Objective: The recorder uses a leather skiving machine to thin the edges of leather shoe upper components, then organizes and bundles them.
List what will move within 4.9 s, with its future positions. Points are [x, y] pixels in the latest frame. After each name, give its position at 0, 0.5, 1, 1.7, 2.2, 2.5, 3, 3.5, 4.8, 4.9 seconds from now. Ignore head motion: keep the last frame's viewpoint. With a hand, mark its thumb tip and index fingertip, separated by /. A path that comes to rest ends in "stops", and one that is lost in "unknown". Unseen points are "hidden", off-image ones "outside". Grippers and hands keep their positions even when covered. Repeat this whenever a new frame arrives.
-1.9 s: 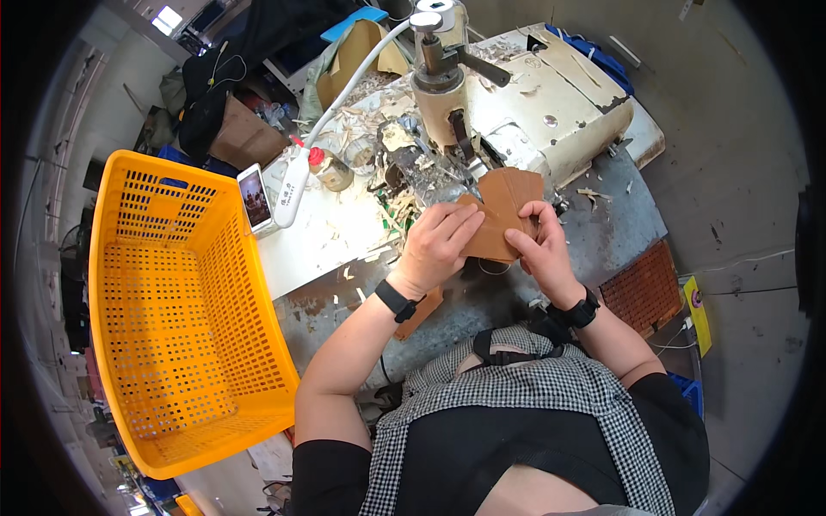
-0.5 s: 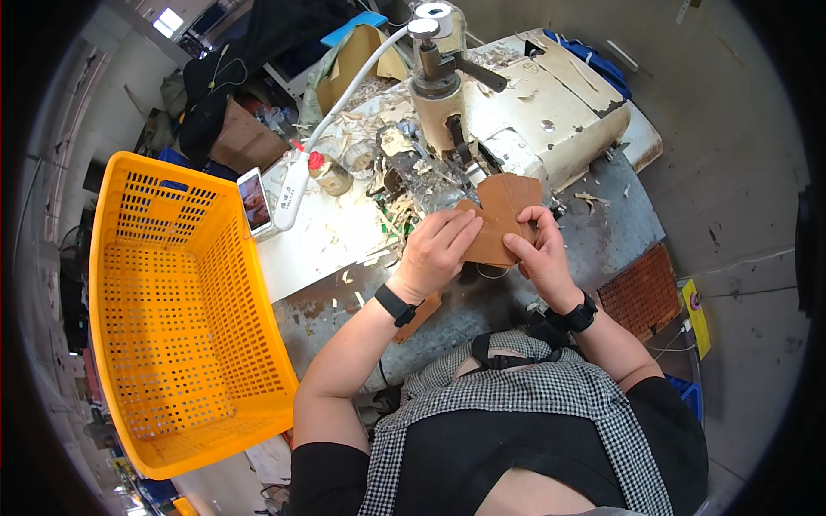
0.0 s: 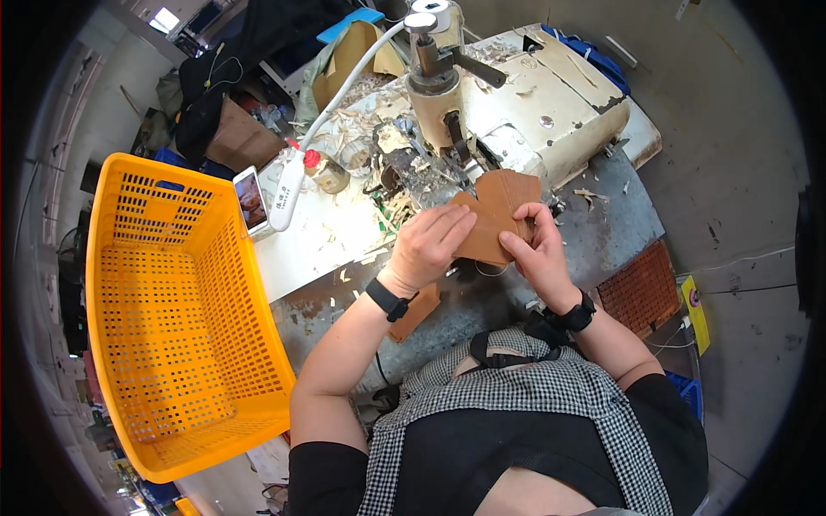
left hand: [453, 236]/[469, 214] [455, 238]/[474, 211] [454, 239]/[471, 211] [447, 231]/[468, 204] [455, 234]/[475, 203] [452, 229]/[470, 203] [451, 234]/[470, 205] [450, 224]/[468, 199] [446, 226]/[464, 206] [448, 220]/[468, 201]
right hand: [502, 236]/[515, 216] [504, 232]/[517, 215] [508, 226]/[522, 212] stops

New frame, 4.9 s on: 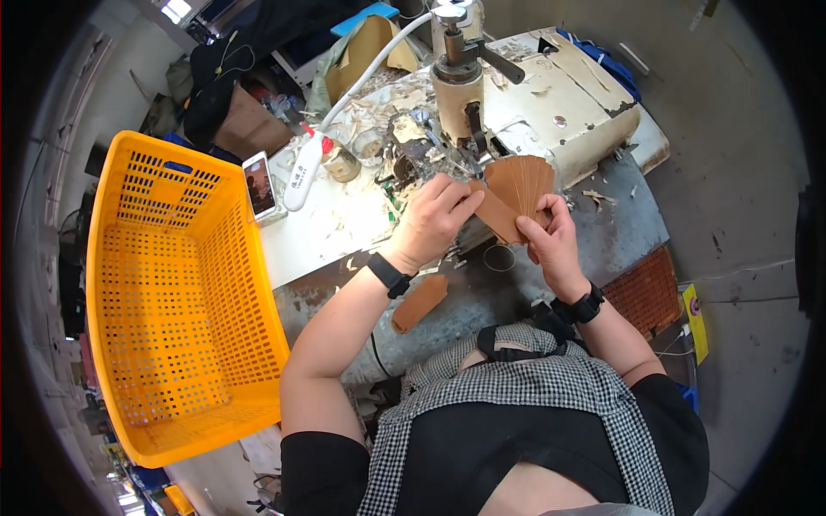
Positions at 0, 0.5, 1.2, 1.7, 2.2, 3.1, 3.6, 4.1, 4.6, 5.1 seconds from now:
stack of brown leather pieces: [514, 197] [513, 198] [518, 193] [531, 206] [530, 302] [524, 291] [537, 269] [547, 244] [554, 267] [548, 265]
left hand: [458, 212]/[479, 194] [458, 210]/[477, 196] [464, 206]/[472, 197] [477, 254]/[480, 240] [514, 314]/[537, 267] [501, 310]/[505, 288] [494, 293]/[494, 260] [513, 280]/[503, 247] [538, 281]/[541, 234] [538, 275]/[545, 240]
right hand: [520, 218]/[535, 207] [519, 219]/[534, 208] [519, 218]/[536, 207] [548, 228]/[558, 220] [544, 316]/[537, 296] [535, 304]/[527, 280] [555, 286]/[552, 262] [569, 252]/[547, 249] [572, 279]/[567, 249] [555, 279]/[557, 252]

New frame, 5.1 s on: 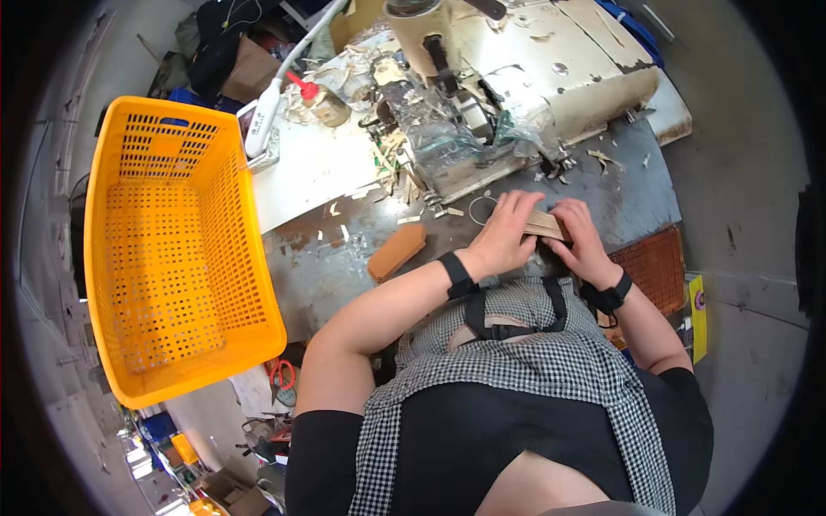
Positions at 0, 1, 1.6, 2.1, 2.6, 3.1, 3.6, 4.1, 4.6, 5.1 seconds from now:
stack of brown leather pieces: [542, 226] [547, 219] [549, 214] [478, 226] [458, 213] [436, 172] [440, 179] [430, 191] stops
left hand: [529, 235]/[539, 198] [365, 122]/[368, 91] [376, 119]/[365, 114] [471, 251]/[475, 191] [451, 203]/[452, 195] [426, 144]/[430, 156] [430, 157]/[432, 169] [422, 168]/[428, 175] [423, 167]/[428, 176] [416, 169]/[420, 177]
right hand: [550, 243]/[553, 213] [556, 237]/[564, 214] [552, 236]/[563, 213] [474, 238]/[471, 211] [479, 194]/[481, 188] [521, 157]/[520, 136] [502, 100]/[485, 61] [482, 60]/[482, 54] [462, 98]/[458, 85] [490, 56]/[490, 55]

